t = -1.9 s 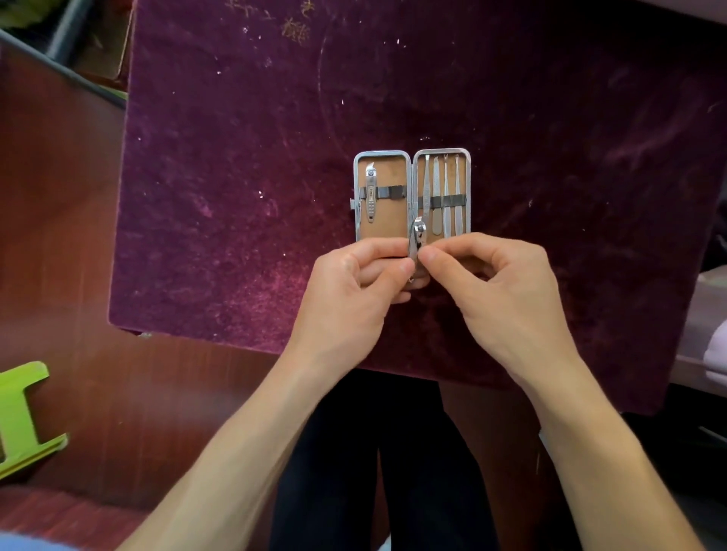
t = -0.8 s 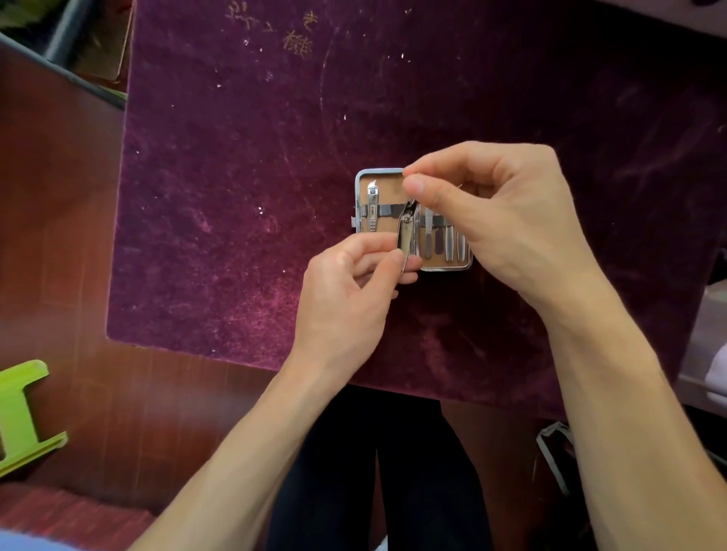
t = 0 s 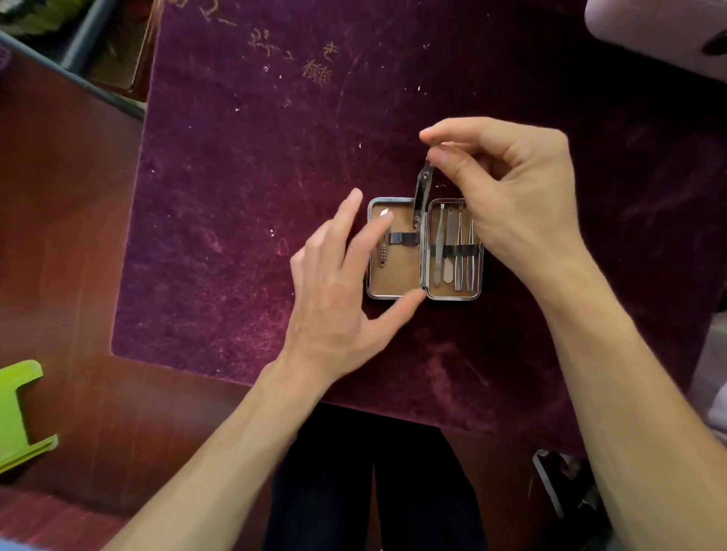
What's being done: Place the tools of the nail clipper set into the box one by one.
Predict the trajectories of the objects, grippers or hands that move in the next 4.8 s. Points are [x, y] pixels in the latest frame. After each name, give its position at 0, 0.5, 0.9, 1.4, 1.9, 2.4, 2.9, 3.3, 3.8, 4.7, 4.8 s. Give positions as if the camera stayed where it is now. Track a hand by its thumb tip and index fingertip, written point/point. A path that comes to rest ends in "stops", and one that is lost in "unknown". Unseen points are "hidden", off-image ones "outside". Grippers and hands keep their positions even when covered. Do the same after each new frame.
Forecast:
silver nail clipper: [423, 193] [410, 207] [412, 219] [411, 235] stops
left hand: [416, 292]/[382, 218] [411, 295]/[398, 239] [410, 294]/[400, 238] [410, 294]/[403, 239] [411, 294]/[404, 238] [410, 293]/[401, 248] [405, 289]/[396, 251] [406, 292]/[394, 252] [408, 294]/[394, 254] [362, 251]/[362, 234] [359, 251]/[364, 234]
right hand: [439, 150]/[427, 135] [422, 167]/[404, 164] [424, 186]/[408, 181] [424, 193]/[410, 187] [419, 218]/[415, 215] [418, 265]/[416, 249] [407, 299]/[406, 277] [385, 309]/[406, 261] [375, 309]/[408, 253] [477, 270]/[488, 245] [477, 271]/[487, 244]

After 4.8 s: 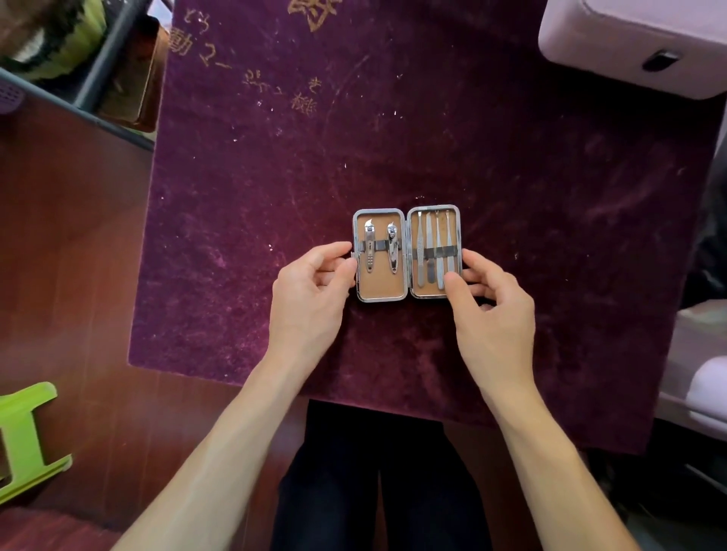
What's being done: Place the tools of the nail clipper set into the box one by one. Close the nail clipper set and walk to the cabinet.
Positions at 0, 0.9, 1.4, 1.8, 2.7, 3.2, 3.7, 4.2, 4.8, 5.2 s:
brown manicure set case: [408, 253] [407, 246] [409, 255] [410, 256] [422, 329] outside outside outside outside outside
left hand: [348, 260]/[352, 244] [375, 265]/[370, 221] [385, 263]/[389, 234] [385, 262]/[388, 236] [331, 323]/[323, 295] outside outside outside outside outside
right hand: [454, 273]/[463, 248] [420, 279]/[426, 251] [431, 270]/[429, 235] [435, 269]/[431, 239] [414, 355]/[430, 328] outside outside outside outside outside

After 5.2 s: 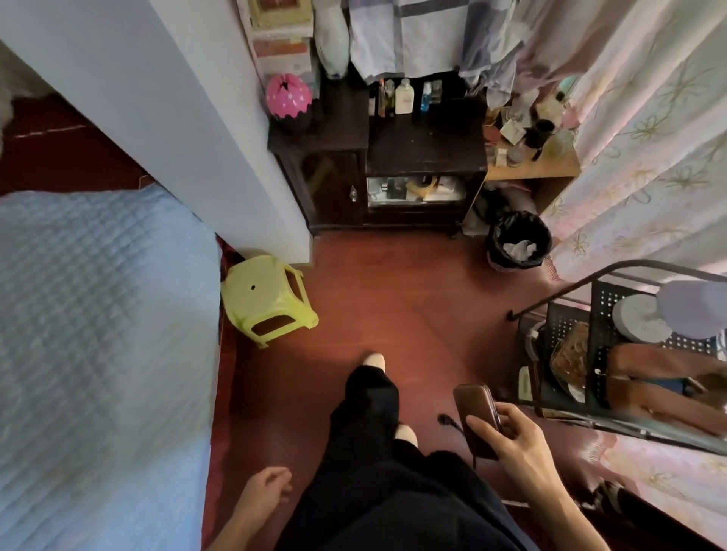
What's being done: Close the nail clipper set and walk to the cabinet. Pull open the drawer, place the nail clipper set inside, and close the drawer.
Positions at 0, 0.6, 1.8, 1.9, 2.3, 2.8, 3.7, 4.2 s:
brown manicure set case: [478, 419] [478, 252] [472, 110] [472, 115] [458, 155] [435, 219] [427, 230] [429, 232]
left hand: [285, 483]/[286, 484] [353, 241]/[357, 245] [387, 139]/[390, 147] [391, 149]/[393, 158] [405, 198]/[409, 201] [409, 234]/[410, 234] [406, 226]/[407, 226] [406, 224]/[407, 223]
right hand: [471, 425]/[479, 415] [468, 268]/[476, 263] [464, 127]/[469, 129] [465, 130]/[469, 132] [456, 159]/[454, 168] [437, 221]/[435, 228] [430, 229]/[427, 238] [432, 231]/[428, 241]

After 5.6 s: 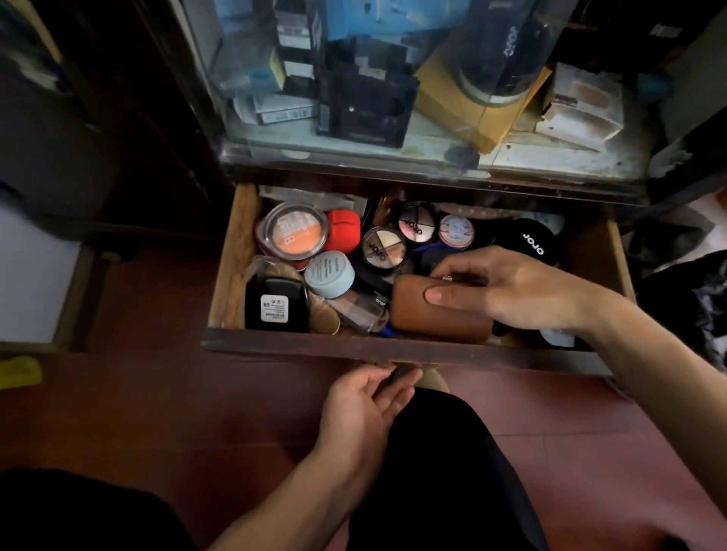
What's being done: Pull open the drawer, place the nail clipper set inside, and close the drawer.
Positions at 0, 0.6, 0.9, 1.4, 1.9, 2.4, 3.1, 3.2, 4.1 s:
brown manicure set case: [440, 308] [448, 320] [452, 301] [452, 301] [452, 301] [452, 301] [452, 301] [452, 301] hidden
dark wooden drawer: [415, 284] [426, 289] [429, 287] [416, 282] [428, 266] [437, 258] [439, 226] [441, 223] [429, 222]
left hand: [386, 377]/[399, 366] [341, 376]/[353, 354] [275, 363]/[285, 352] [251, 359]/[264, 347] [280, 336]/[262, 325] [282, 307]/[277, 299] [315, 236]/[262, 239] [316, 229]/[260, 233] [291, 219]/[248, 209]
right hand: [428, 292]/[427, 299] [446, 304]/[451, 290] [571, 350]/[588, 359] [546, 382]/[566, 394] [563, 349]/[580, 363] [561, 316]/[578, 331] [550, 259]/[567, 283] [549, 251]/[566, 279] [541, 235]/[564, 232]

